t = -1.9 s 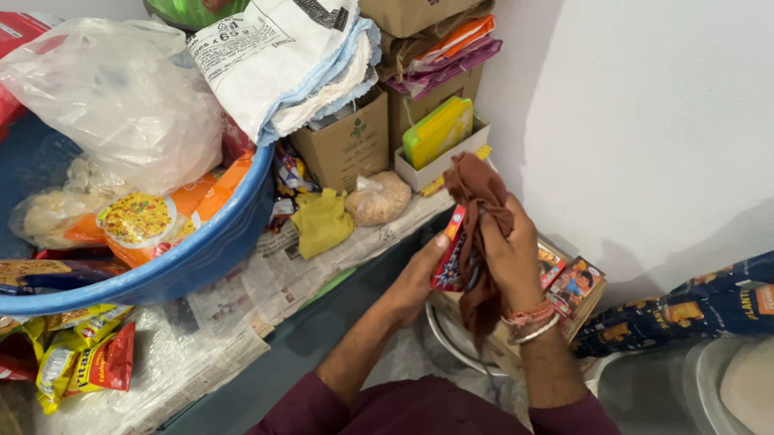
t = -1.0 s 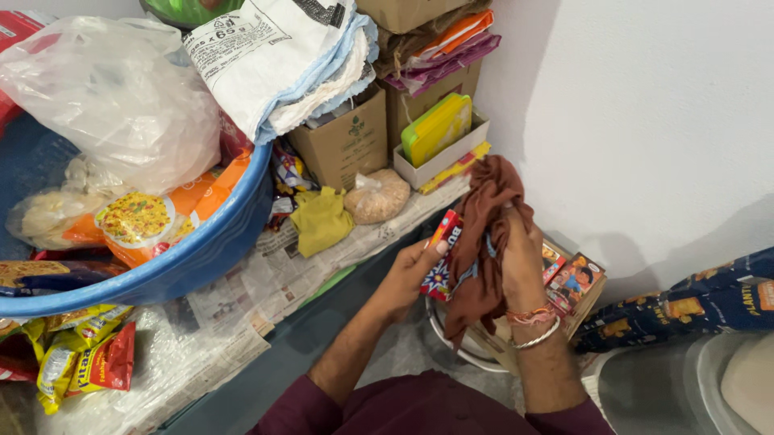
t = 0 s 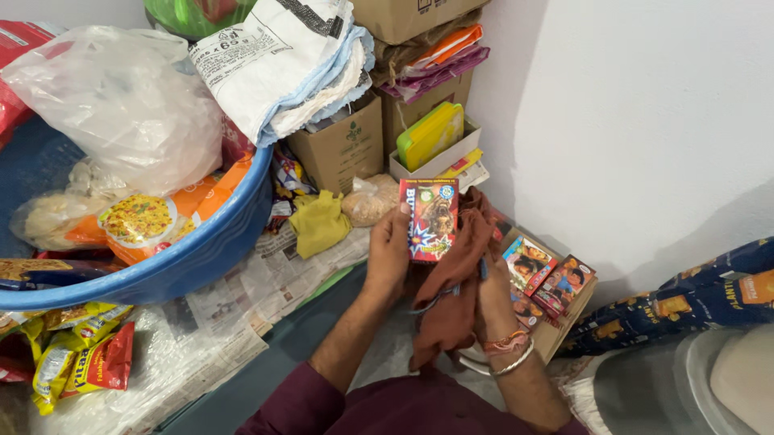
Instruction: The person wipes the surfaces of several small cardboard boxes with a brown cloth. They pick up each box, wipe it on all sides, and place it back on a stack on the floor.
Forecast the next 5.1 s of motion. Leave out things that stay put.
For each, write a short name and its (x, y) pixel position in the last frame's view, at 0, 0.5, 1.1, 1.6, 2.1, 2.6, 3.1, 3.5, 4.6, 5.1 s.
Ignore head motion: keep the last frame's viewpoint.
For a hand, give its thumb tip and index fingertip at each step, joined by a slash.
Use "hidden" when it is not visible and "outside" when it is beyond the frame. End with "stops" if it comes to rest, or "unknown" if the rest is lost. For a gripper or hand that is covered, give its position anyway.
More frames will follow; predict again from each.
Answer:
brown cloth: (453, 284) (470, 270) (501, 254) (489, 249) (472, 244) (442, 328) (533, 294) (543, 323) (581, 352) (597, 351)
red Bullet box with starburst: (429, 220) (433, 210) (456, 221) (462, 219) (463, 213) (487, 242) (436, 250) (435, 257) (475, 237) (467, 234)
left hand: (406, 210)/(425, 224) (414, 203)/(427, 215) (452, 235)/(450, 220) (451, 229)/(449, 211) (454, 224)/(455, 195) (486, 274)/(482, 228) (447, 269)/(429, 242) (448, 274)/(425, 249) (487, 257)/(471, 223) (484, 252)/(464, 220)
right hand: (496, 238)/(475, 229) (496, 236)/(486, 221) (542, 232)/(526, 216) (508, 242)/(500, 222) (467, 240)/(477, 211) (488, 247)/(467, 235) (580, 273)/(572, 258) (592, 305)/(584, 289) (629, 344)/(619, 329) (639, 339)/(630, 325)

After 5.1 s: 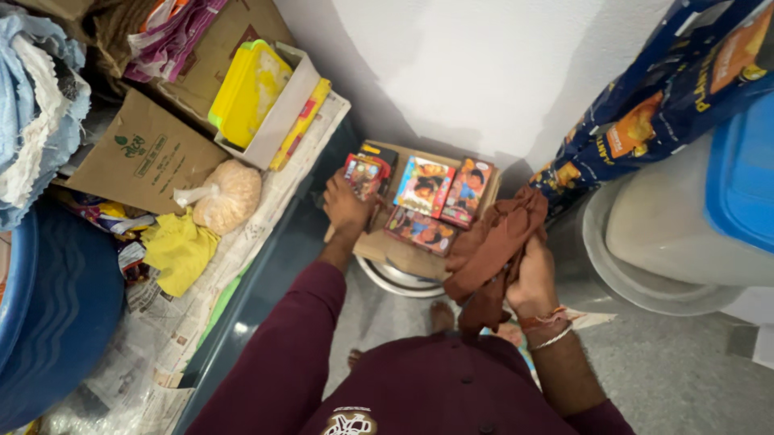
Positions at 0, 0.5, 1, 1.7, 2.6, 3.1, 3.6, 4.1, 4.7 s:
brown cloth: (498, 251) (502, 246) (502, 248) (461, 244) (285, 225) (233, 270) (251, 220) (277, 230) (336, 229)
maroon box with cartoon children: (421, 231) (421, 231) (428, 231) (403, 238) (266, 275) (250, 275) (233, 275) (249, 280) (202, 275)
left hand: (378, 193)/(343, 169) (398, 204)/(383, 180) (420, 239)/(385, 200) (403, 242)/(380, 226) (292, 275)/(281, 228) (207, 264)/(238, 228) (277, 278)/(253, 240) (285, 284)/(273, 254) (209, 282)/(208, 256)
right hand: (530, 224)/(520, 212) (536, 218)/(528, 206) (538, 220)/(529, 206) (488, 213)/(479, 203) (294, 227)/(286, 195) (244, 292)/(229, 250) (257, 235)/(247, 203) (270, 233)/(278, 210) (327, 170)/(312, 162)

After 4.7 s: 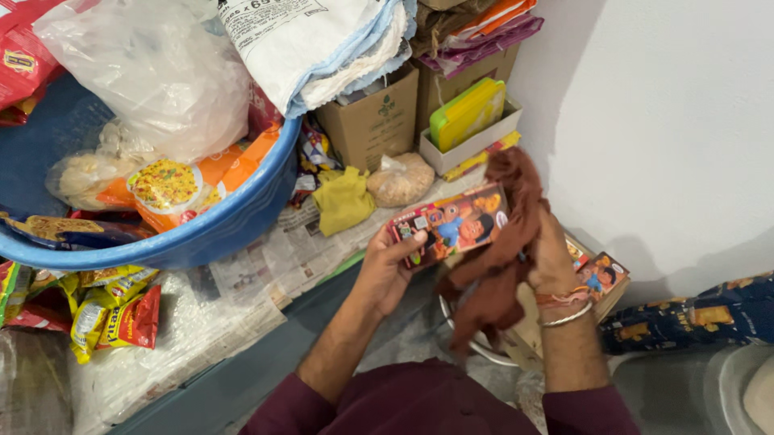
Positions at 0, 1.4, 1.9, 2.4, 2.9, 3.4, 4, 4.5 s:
brown cloth: (508, 248) (507, 236) (552, 208) (488, 245) (523, 257) (562, 298) (604, 333) (621, 346)
maroon box with cartoon children: (450, 226) (473, 214) (490, 242) (461, 203) (484, 242) (496, 258) (510, 295) (511, 292)
left hand: (422, 235)/(421, 215) (485, 256)/(453, 204) (489, 275)/(480, 225) (467, 238)/(441, 201) (488, 278)/(459, 235) (500, 292)/(472, 248) (513, 329)/(487, 287) (514, 319)/(491, 281)
right hand: (536, 198)/(517, 186) (521, 222)/(502, 198) (552, 212)/(551, 193) (490, 235)/(481, 215) (549, 227)/(523, 210) (621, 275)/(613, 258) (656, 317)/(646, 300) (676, 331)/(665, 314)

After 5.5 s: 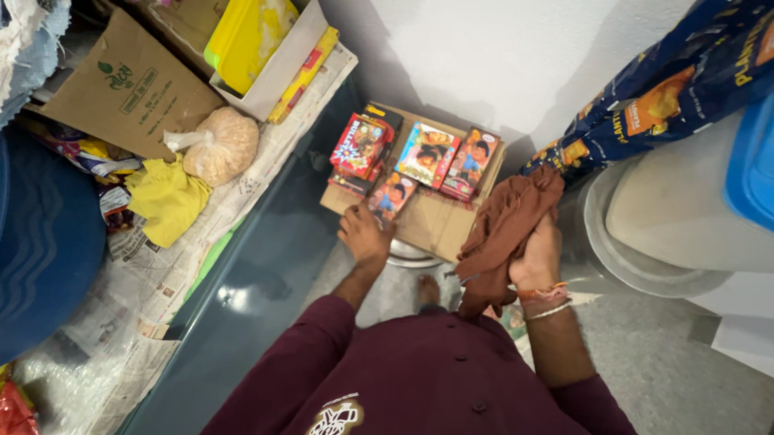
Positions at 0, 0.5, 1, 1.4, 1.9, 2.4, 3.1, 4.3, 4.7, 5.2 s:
brown cloth: (505, 233) (481, 220) (470, 211) (472, 204) (466, 208) (464, 213) (448, 214) (202, 230) (144, 181) (118, 286)
maroon box with cartoon children: (470, 163) (470, 163) (472, 149) (474, 148) (471, 147) (471, 149) (416, 152) (286, 259) (242, 250) (168, 158)
left hand: (392, 224)/(366, 202) (398, 220)/(367, 200) (450, 212)/(443, 183) (452, 200)/(448, 178) (447, 215)/(447, 181) (446, 219)/(446, 202) (416, 186)/(422, 179) (256, 271)/(249, 212) (183, 294)/(194, 221) (135, 255)/(174, 209)
right hand: (544, 202)/(531, 189) (502, 173)/(494, 170) (479, 166)/(471, 166) (480, 165)/(473, 163) (472, 171)/(466, 171) (461, 169)/(463, 177) (449, 183)/(435, 182) (211, 253)/(195, 224) (169, 208)/(134, 164) (144, 315)/(95, 266)

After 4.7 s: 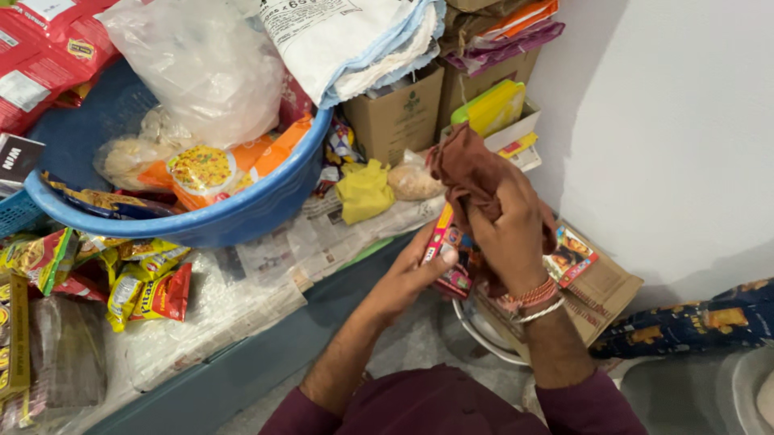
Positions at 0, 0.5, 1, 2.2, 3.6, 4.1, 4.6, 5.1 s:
brown cloth: (472, 175) (428, 229) (436, 227) (569, 220) (586, 228) (562, 235) (554, 268) (494, 310)
maroon box with cartoon children: (451, 251) (428, 168) (437, 170) (505, 239) (466, 263) (498, 244) (503, 226) (519, 229)
left hand: (449, 256)/(451, 214) (404, 218)/(428, 201) (422, 212)/(443, 203) (496, 266)/(513, 232) (485, 259)/(480, 234) (472, 245)/(475, 233) (465, 224)/(471, 220) (473, 220)/(491, 218)
right hand: (470, 198)/(477, 164) (420, 256)/(435, 210) (430, 252)/(447, 207) (578, 213)/(551, 193) (491, 239)/(510, 213) (570, 203)/(561, 202) (591, 219)/(566, 214) (544, 229)/(541, 208)

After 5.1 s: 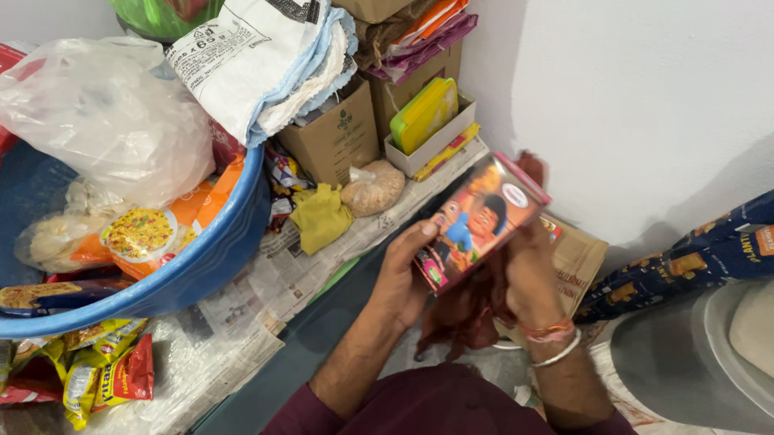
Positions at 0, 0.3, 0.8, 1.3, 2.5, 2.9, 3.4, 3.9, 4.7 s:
brown cloth: (469, 308) (463, 311) (449, 314) (458, 341) (488, 315) (491, 313) (483, 316) (473, 313) (428, 317)
maroon box with cartoon children: (479, 224) (486, 226) (470, 230) (470, 249) (544, 282) (535, 282) (533, 292) stops
light blue and red picture box: (550, 231) (550, 231) (550, 231) (550, 231) (550, 231) (550, 231) (540, 241) (531, 245) (515, 245)
left hand: (429, 226)/(448, 219) (433, 227)/(448, 231) (422, 231)/(440, 234) (445, 254)/(460, 258) (469, 266)/(469, 276) (470, 269)/(471, 278) (460, 271)/(461, 281) (452, 268)/(453, 277) (418, 268)/(429, 276)
right hand: (504, 220)/(498, 198) (454, 254)/(459, 229) (472, 259)/(462, 232) (512, 253)/(490, 243) (563, 271)/(568, 270) (560, 266)/(590, 251) (537, 252)/(566, 235) (534, 253)/(573, 229) (530, 208)/(526, 203)

